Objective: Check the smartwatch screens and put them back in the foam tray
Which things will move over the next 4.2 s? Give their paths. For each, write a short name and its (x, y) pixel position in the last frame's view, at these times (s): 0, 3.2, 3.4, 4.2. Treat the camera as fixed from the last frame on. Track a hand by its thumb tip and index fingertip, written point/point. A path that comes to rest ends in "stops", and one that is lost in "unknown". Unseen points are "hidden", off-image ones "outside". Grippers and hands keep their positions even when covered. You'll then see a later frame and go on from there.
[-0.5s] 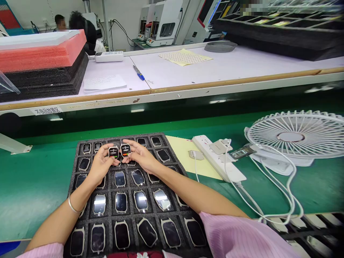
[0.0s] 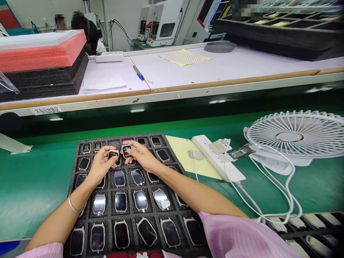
silver smartwatch body: (113, 156) (115, 144) stops
silver smartwatch body: (127, 151) (127, 143) stops
silver smartwatch body: (141, 142) (141, 142) (141, 142) (123, 130)
silver smartwatch body: (156, 141) (156, 141) (156, 141) (151, 136)

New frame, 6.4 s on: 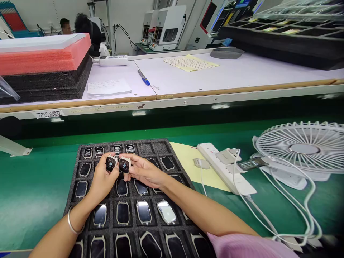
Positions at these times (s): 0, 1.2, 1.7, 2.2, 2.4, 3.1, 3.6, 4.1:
silver smartwatch body: (124, 165) (125, 166) (125, 165) (125, 167) (126, 160) (129, 158) stops
right hand: (129, 169)/(119, 157) (129, 171)/(119, 157) (130, 170)/(120, 157) (130, 171)/(121, 157) (130, 162)/(122, 151) (129, 161)/(126, 151) (128, 161)/(126, 154) (128, 165)/(125, 154)

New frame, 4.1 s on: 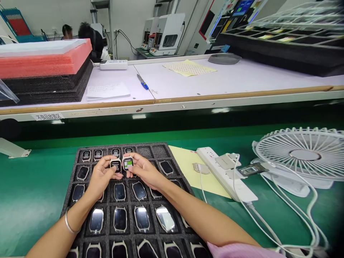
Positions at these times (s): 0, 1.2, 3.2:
silver smartwatch body: (116, 166) (117, 167) (108, 193)
silver smartwatch body: (128, 163) (129, 165) (147, 212)
left hand: (119, 165)/(115, 159) (118, 165)/(116, 160) (121, 214)/(115, 168)
right hand: (126, 169)/(123, 157) (126, 167)/(124, 159) (167, 237)/(133, 189)

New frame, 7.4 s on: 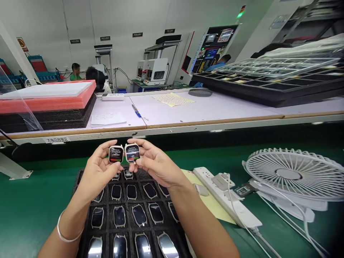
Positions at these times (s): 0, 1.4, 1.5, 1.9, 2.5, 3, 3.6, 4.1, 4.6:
silver smartwatch body: (116, 153) (121, 159) (120, 159) (119, 153) (113, 135) (98, 65) (98, 61) (106, 110) (112, 159)
silver smartwatch body: (132, 152) (136, 155) (135, 155) (133, 152) (130, 134) (127, 62) (129, 56) (130, 108) (127, 159)
left hand: (121, 162)/(116, 142) (119, 160)/(120, 148) (120, 160)/(120, 148) (119, 158)/(118, 142) (108, 134)/(111, 121) (101, 74)/(93, 43) (118, 76)/(95, 38) (121, 119)/(106, 92) (120, 165)/(113, 148)
right hand: (134, 162)/(128, 142) (133, 163)/(130, 148) (133, 163)/(131, 148) (133, 152)/(129, 145) (134, 124)/(125, 123) (133, 51)/(122, 44) (133, 80)/(121, 39) (130, 120)/(125, 95) (128, 164)/(123, 149)

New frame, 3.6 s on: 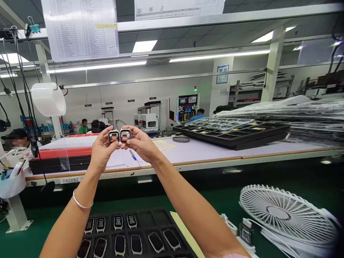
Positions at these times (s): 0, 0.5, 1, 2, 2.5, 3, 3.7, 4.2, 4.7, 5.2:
silver smartwatch body: (113, 137) (116, 156) (117, 193) (120, 202) hidden hidden (150, 216) (148, 219) stops
silver smartwatch body: (125, 135) (127, 155) (128, 193) (130, 201) (140, 203) (151, 205) (164, 221) (161, 218) stops
silver smartwatch body: (84, 249) (84, 249) (84, 249) (84, 249) (84, 249) (84, 249) (84, 249) (84, 247) (85, 246) (111, 208)
silver smartwatch body: (100, 247) (100, 247) (100, 247) (100, 247) (100, 247) (100, 247) (100, 247) (100, 247) (101, 246) (119, 223)
left hand: (121, 143)/(112, 127) (123, 161)/(115, 147) (123, 197)/(118, 184) (122, 202)/(120, 194) unknown
right hand: (127, 144)/(122, 129) (128, 161)/(125, 149) (129, 197)/(125, 185) (130, 205)/(127, 195) unknown

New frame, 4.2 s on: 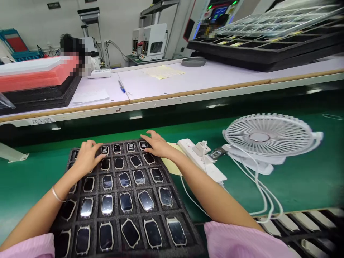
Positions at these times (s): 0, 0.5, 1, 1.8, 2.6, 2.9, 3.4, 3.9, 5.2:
silver smartwatch body: (75, 170) (75, 169) (87, 147) (101, 160) stops
silver smartwatch body: (89, 168) (89, 169) (102, 155) (114, 158) stops
left hand: (104, 153)/(102, 145) (79, 170)/(76, 171) (93, 149)/(95, 145) (107, 162)/(106, 153) (106, 162)/(105, 153) (107, 162)/(106, 153) (107, 160)/(105, 154) (107, 159)/(105, 152) (108, 163)/(106, 155)
right hand: (145, 149)/(139, 137) (88, 173)/(92, 167) (99, 157)/(97, 154) (116, 160)/(111, 152) (118, 160)/(111, 153) stops

